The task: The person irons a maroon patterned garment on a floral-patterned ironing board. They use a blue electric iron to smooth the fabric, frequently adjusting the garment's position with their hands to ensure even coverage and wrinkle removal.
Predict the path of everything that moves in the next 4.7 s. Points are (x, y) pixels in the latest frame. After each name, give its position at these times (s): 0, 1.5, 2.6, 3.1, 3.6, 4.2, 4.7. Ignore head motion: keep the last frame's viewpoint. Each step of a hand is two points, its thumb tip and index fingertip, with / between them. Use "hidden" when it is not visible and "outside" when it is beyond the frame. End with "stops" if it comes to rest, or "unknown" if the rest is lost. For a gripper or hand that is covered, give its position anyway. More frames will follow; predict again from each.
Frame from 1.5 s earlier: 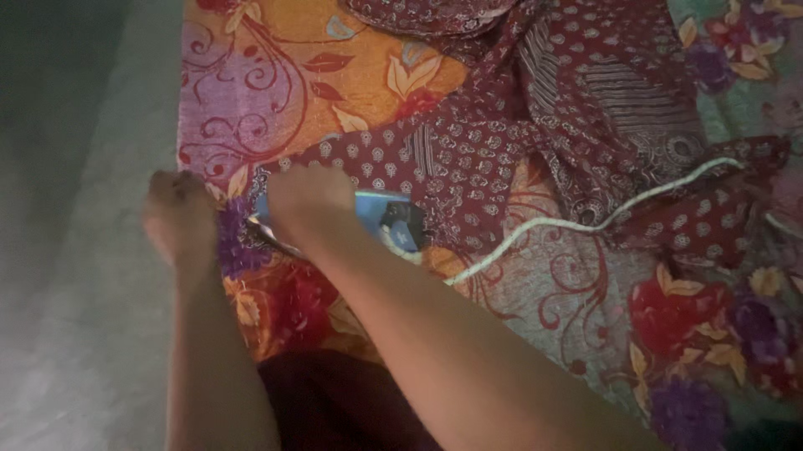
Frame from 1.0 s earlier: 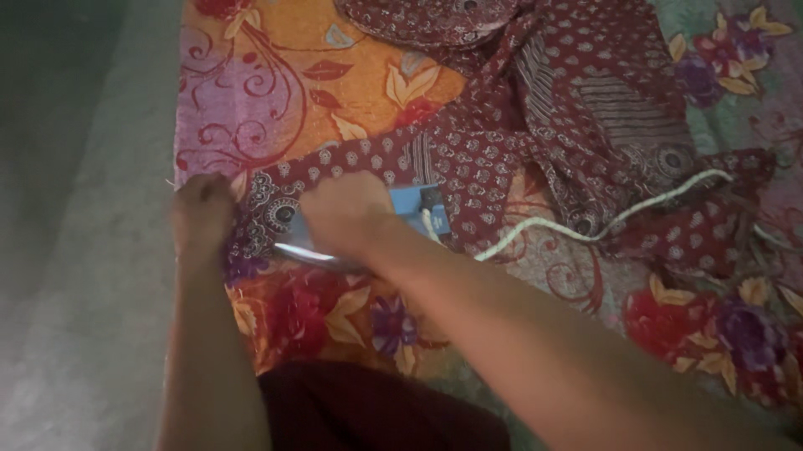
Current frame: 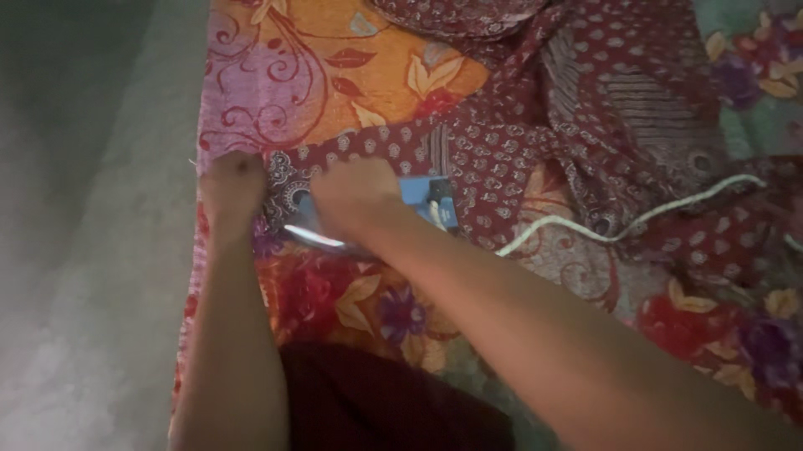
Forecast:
blue electric iron: (371, 213) (491, 156) outside outside outside outside outside
maroon patterned garment: (546, 113) (589, 75) (572, 123) (589, 119) (576, 109) (614, 152) (571, 117)
left hand: (252, 156)/(255, 160) (371, 154)/(348, 128) (502, 222)/(488, 181) (484, 201)/(487, 181) (483, 158)/(474, 146) (630, 308)/(653, 281) (508, 231)/(538, 205)
right hand: (323, 204)/(327, 188) (459, 135)/(481, 122) outside outside outside outside outside

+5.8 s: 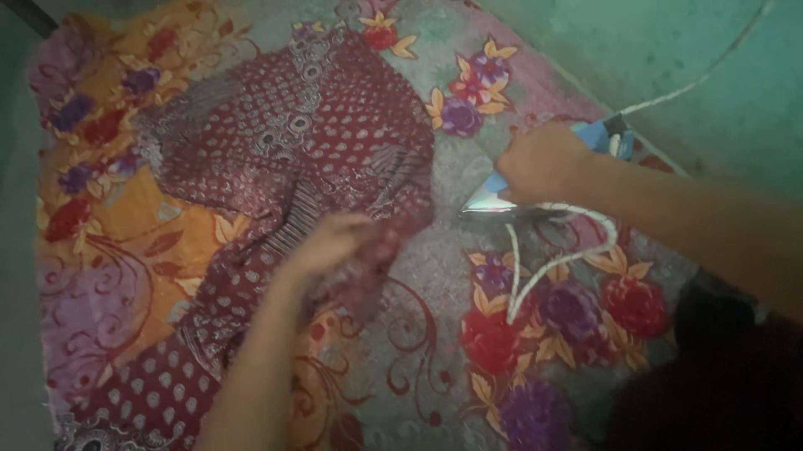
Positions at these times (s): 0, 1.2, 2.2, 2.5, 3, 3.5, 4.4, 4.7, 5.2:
blue electric iron: (550, 178) (537, 177) (523, 161) (498, 171) (457, 190) (405, 257) (352, 273) (354, 301) (345, 287)
maroon patterned garment: (301, 207) (286, 225) (310, 220) (310, 208) (302, 206) (302, 205) (304, 204) (303, 211) (300, 210)
left hand: (369, 233)/(378, 239) (387, 258)/(366, 237) (296, 256)/(256, 236) (252, 256)/(242, 252) (320, 278)/(304, 281) (282, 301)/(263, 289) (273, 310)/(269, 300) (260, 301)/(257, 297) (237, 321)/(235, 323)
right hand: (512, 198)/(524, 177) (503, 200)/(519, 176) (488, 177)/(505, 156) (481, 203)/(483, 172) (437, 215)/(446, 190) (388, 289)/(397, 257) (308, 277)/(322, 261) (314, 301)/(329, 282) (307, 275)/(319, 262)

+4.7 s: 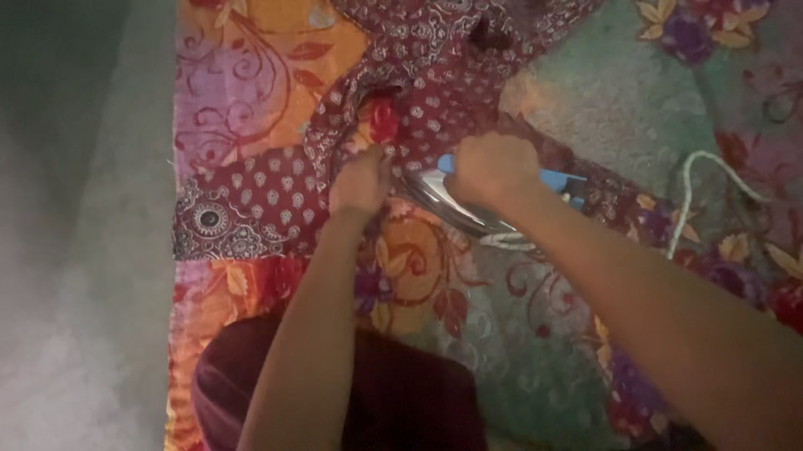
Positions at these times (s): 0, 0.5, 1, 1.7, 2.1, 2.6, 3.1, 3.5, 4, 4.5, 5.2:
blue electric iron: (496, 197) (491, 179) (487, 220) (514, 166) (553, 235) (555, 195) (576, 188) (622, 255) (613, 194) (610, 250) (604, 188)
left hand: (387, 159)/(381, 154) (359, 169)/(352, 170) (376, 174)/(364, 181) (406, 157)/(418, 115) (421, 181)/(427, 148) (419, 180)/(426, 145) (495, 178)/(495, 139) (493, 189)/(488, 149) (533, 179)/(522, 138) (521, 186)/(515, 144) (461, 187)/(465, 149)
right hand: (457, 180)/(473, 167) (459, 150)/(471, 142) (442, 216)/(468, 197) (476, 128)/(499, 118) (500, 214)/(536, 205) (521, 168)/(548, 161) (548, 158)/(576, 154) (599, 210)/(626, 210) (593, 153)/(625, 157) (587, 217)/(613, 213) (571, 157)/(598, 149)

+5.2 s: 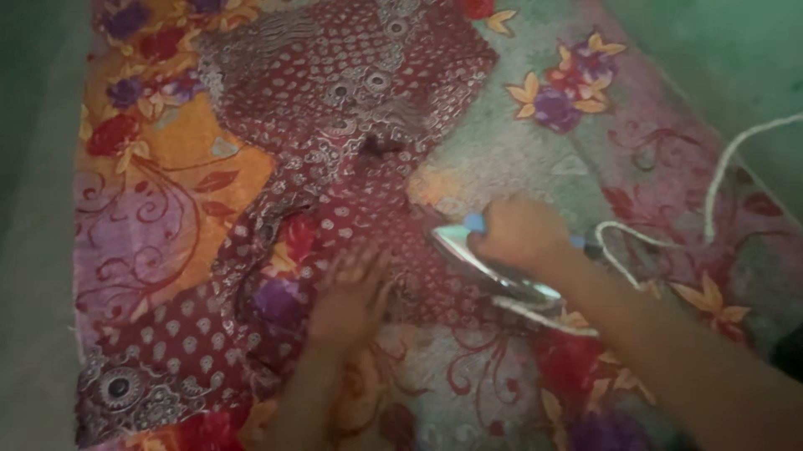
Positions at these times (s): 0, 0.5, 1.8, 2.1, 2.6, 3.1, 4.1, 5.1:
blue electric iron: (512, 259) (462, 263) (413, 283) (448, 282) (526, 276) (562, 269) (655, 140) (540, 201)
left hand: (387, 284)/(383, 247) (340, 268)/(340, 244) (313, 288)/(314, 252) (321, 286)/(326, 257) (422, 298)/(418, 268) (513, 341)/(505, 280) (586, 278)/(616, 287) (377, 171)/(377, 147)
right hand: (474, 239)/(498, 225) (420, 249)/(440, 230) (369, 290)/(392, 266) (407, 266)/(429, 245) (497, 251)/(519, 240) (544, 231)/(569, 224) (641, 113)/(666, 105) (506, 174)/(554, 179)

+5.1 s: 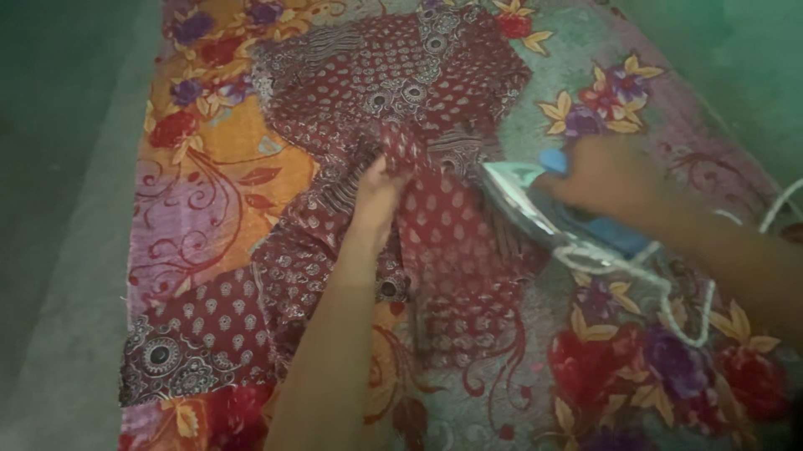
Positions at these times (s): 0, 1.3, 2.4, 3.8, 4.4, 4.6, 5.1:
blue electric iron: (571, 215) (516, 226) (404, 201) (417, 168) (503, 194) (514, 140) (575, 125)
left hand: (409, 175)/(410, 153) (397, 180)/(376, 159) (366, 268)/(359, 236) (348, 270)/(344, 226) (394, 257)/(388, 243) (412, 226)/(393, 205) (414, 217)/(411, 190)
right hand: (538, 186)/(587, 194) (490, 215)/(527, 207) (400, 185)/(415, 174) (399, 171)/(415, 161) (491, 191)/(513, 181) (508, 139)/(533, 132) (582, 127)/(578, 146)

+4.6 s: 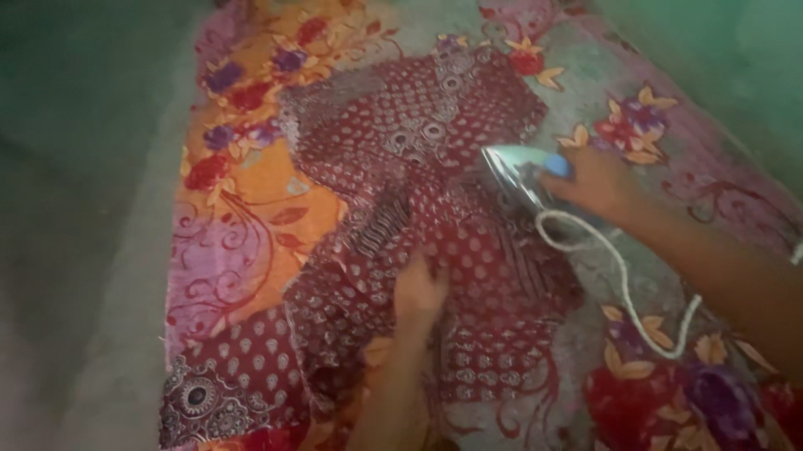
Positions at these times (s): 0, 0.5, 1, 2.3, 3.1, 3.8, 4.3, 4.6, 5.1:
blue electric iron: (550, 185) (616, 171) (641, 176) (712, 270) stops
maroon patterned garment: (408, 219) (403, 226) (410, 219) (409, 187) (380, 202) (402, 203) (399, 177) (395, 158) (331, 125)
left hand: (443, 267)/(422, 245) (443, 256)/(440, 228) (446, 235)/(432, 198) (464, 238)/(457, 215) (359, 219)/(349, 190) (359, 74)/outside (266, 110)/(257, 130) (249, 177)/(219, 152) (263, 159)/(252, 163)
right hand: (539, 180)/(565, 171) (618, 168)/(613, 186) (633, 204)/(642, 194) (523, 43)/(505, 37) (451, 113)/(436, 85) (400, 233)/(402, 203) (504, 138)/(498, 123) (507, 173)/(506, 116) outside

